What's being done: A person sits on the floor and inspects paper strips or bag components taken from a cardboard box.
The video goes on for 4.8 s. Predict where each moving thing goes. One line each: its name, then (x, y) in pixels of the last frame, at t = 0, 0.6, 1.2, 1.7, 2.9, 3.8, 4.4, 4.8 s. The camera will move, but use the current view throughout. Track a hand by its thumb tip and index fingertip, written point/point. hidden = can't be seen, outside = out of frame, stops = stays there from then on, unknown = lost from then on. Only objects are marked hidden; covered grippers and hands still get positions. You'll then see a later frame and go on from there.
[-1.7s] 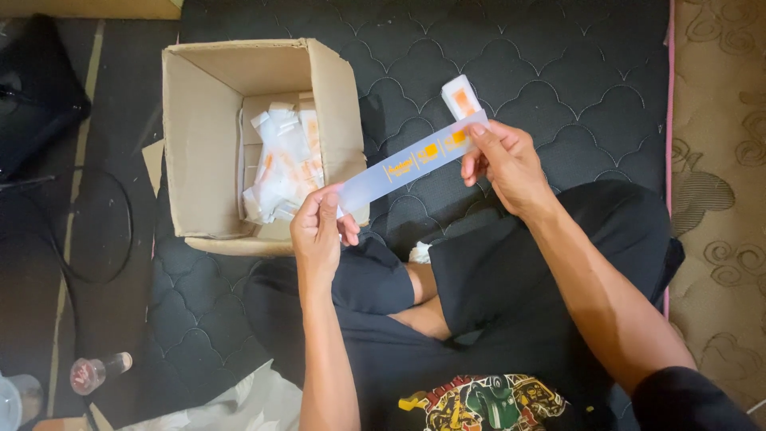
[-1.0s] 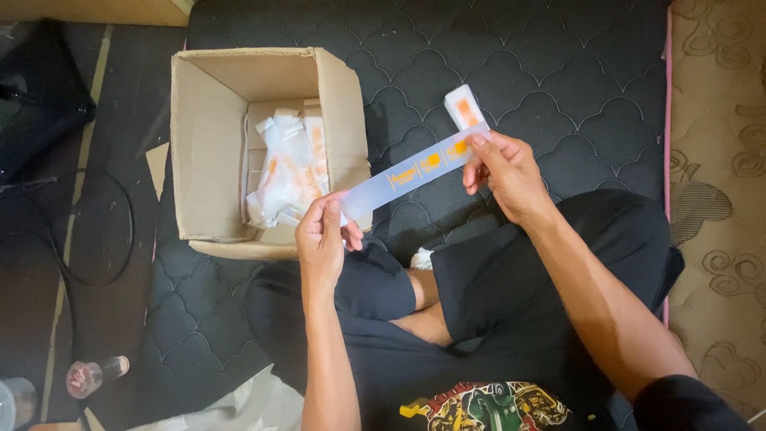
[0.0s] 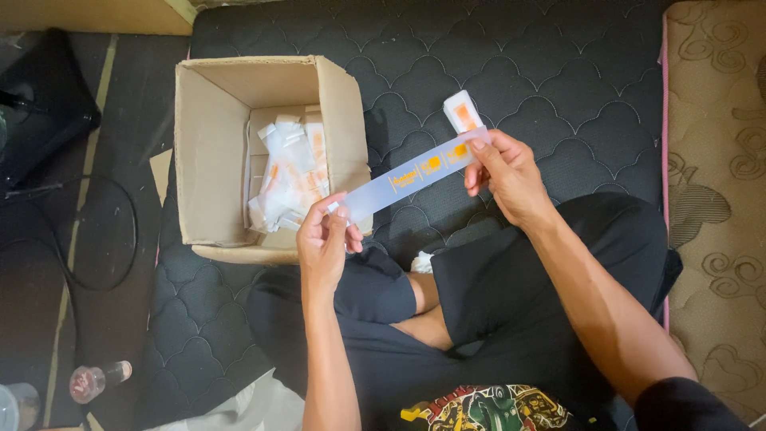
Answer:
translucent strip with orange print: (413, 175) (423, 170) (428, 182) (420, 172) (443, 177) (384, 180) (427, 204) (422, 206)
left hand: (343, 210)/(348, 196) (366, 209)/(356, 188) (401, 210)/(397, 200) (355, 220)/(356, 213) (382, 213)/(398, 217) (329, 170)/(267, 143) (414, 190)/(419, 187) (413, 190)/(415, 193)
right hand: (471, 139)/(461, 141) (478, 141)/(469, 122) (422, 190)/(425, 207) (478, 135)/(474, 135) (501, 122)/(492, 122) (453, 173)/(441, 172) (425, 202)/(426, 207) (423, 204)/(424, 212)

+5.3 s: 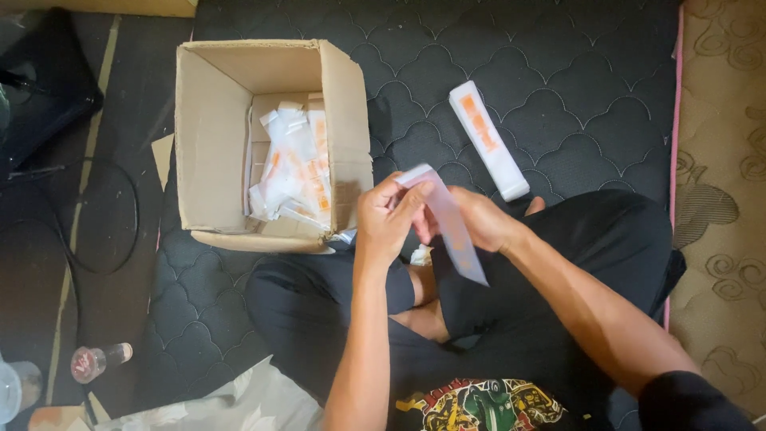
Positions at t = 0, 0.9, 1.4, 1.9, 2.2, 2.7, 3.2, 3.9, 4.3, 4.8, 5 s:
translucent strip with orange print: (448, 218) (377, 194) (414, 172) (457, 174) (455, 153) (491, 129) (485, 135) (485, 127) stops
left hand: (432, 184)/(433, 195) (333, 146)/(345, 124) (405, 175)/(409, 145) (419, 213)/(419, 205) (409, 200)/(396, 175) (477, 164)/(470, 156) (483, 164)/(470, 150) (457, 133)/(443, 124) (469, 109)/(443, 89) (469, 98)/(457, 82) (460, 97)/(451, 86)
right hand: (432, 193)/(419, 210) (416, 245)/(414, 264) (444, 165)/(429, 181) (492, 122)/(489, 134) (510, 111)/(503, 115) (508, 153)/(500, 147) (510, 193)/(503, 173) (497, 167)/(505, 123) (498, 172)/(510, 127) (491, 175)/(512, 127) (491, 173)/(507, 127)

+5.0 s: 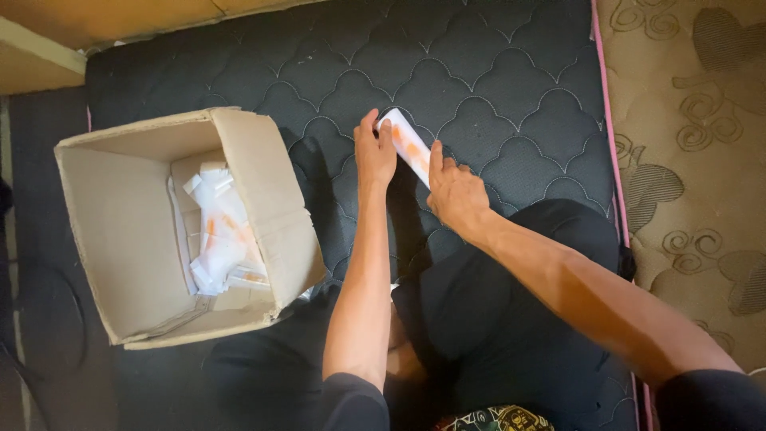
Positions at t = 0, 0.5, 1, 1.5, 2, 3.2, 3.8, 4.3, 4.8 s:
translucent strip with orange print: (415, 152) (416, 172) stops
translucent strip with orange print: hidden hidden hidden (210, 234) (396, 224) (396, 233) (407, 272) (386, 270) (384, 268)
left hand: (385, 124)/(374, 112) (275, 166)/(280, 141) (290, 247)/(267, 247) (224, 253)/(229, 240) (344, 273)/(348, 255) (383, 243)/(369, 212) (389, 245)/(392, 220) (399, 249)/(401, 243) (393, 244)/(406, 248)
right hand: (435, 196)/(439, 147) (352, 220)/(338, 184) (282, 300)/(280, 229) (279, 281)/(277, 218) (414, 184)/(400, 182) (395, 233)/(397, 159) (401, 217)/(411, 235) (387, 215)/(379, 215) (379, 223)/(373, 221)

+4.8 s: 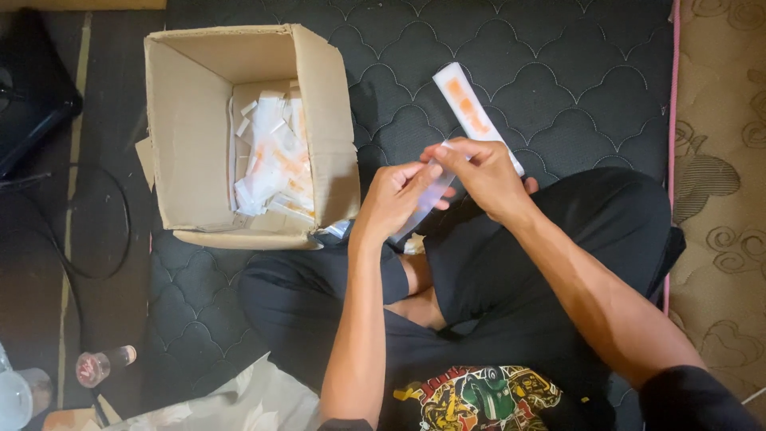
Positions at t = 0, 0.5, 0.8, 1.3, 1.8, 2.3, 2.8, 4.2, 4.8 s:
translucent strip with orange print: (427, 195) (428, 162) (431, 160) (459, 139) (437, 147) (433, 152) (428, 183) (421, 155) (472, 149)
left hand: (441, 170)/(451, 179) (365, 193)/(370, 187) (359, 191)/(367, 184) (379, 172)/(387, 165) (355, 177)/(363, 164) (360, 191)/(370, 181) (431, 166)/(423, 140) (339, 194)/(355, 182) (380, 191)/(387, 168)
right hand: (431, 150)/(424, 149) (488, 104)/(475, 106) (489, 105)/(476, 108) (418, 186)/(416, 176) (464, 119)/(451, 154) (490, 103)/(474, 114) (441, 147)/(450, 180) (482, 111)/(473, 117) (403, 187)/(414, 208)

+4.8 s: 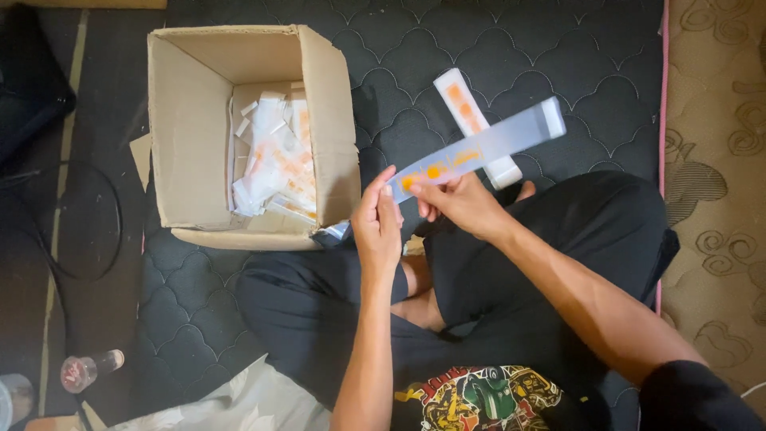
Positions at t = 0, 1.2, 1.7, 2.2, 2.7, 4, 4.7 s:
translucent strip with orange print: (475, 150) (445, 142) (444, 154) (415, 154) (425, 198) (401, 239) (429, 180)
left hand: (384, 190)/(391, 168) (376, 209)/(377, 183) (368, 198)/(366, 182) (340, 190)/(325, 170) (412, 161)/(405, 138) (419, 180)/(436, 193) (381, 218)/(392, 221)
right hand: (407, 187)/(418, 207) (499, 121)/(476, 111) (476, 121)/(473, 134) (462, 139)/(473, 126) (424, 177)/(421, 193) (423, 175)/(415, 172) (486, 122)/(476, 128)

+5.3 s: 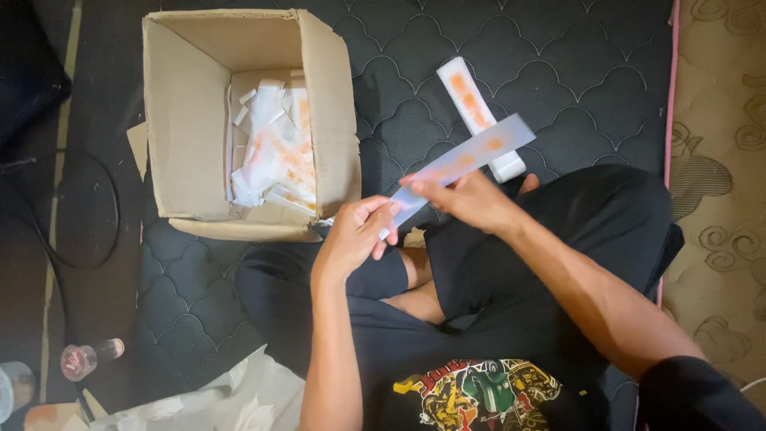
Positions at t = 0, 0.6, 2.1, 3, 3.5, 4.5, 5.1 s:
translucent strip with orange print: (452, 165) (413, 172) (435, 166) (455, 138) (469, 143) (484, 87) (479, 119)
left hand: (394, 206)/(407, 210) (371, 207)/(383, 202) (401, 199)/(408, 203) (390, 197)/(387, 192) (422, 211)/(416, 184) (463, 167)/(470, 157) (468, 132)/(456, 116)
right hand: (414, 186)/(405, 181) (462, 135)/(463, 130) (478, 121)/(479, 100) (468, 119)/(472, 117) (487, 118)/(484, 85) (491, 67)/(487, 65) (491, 91)/(483, 90)

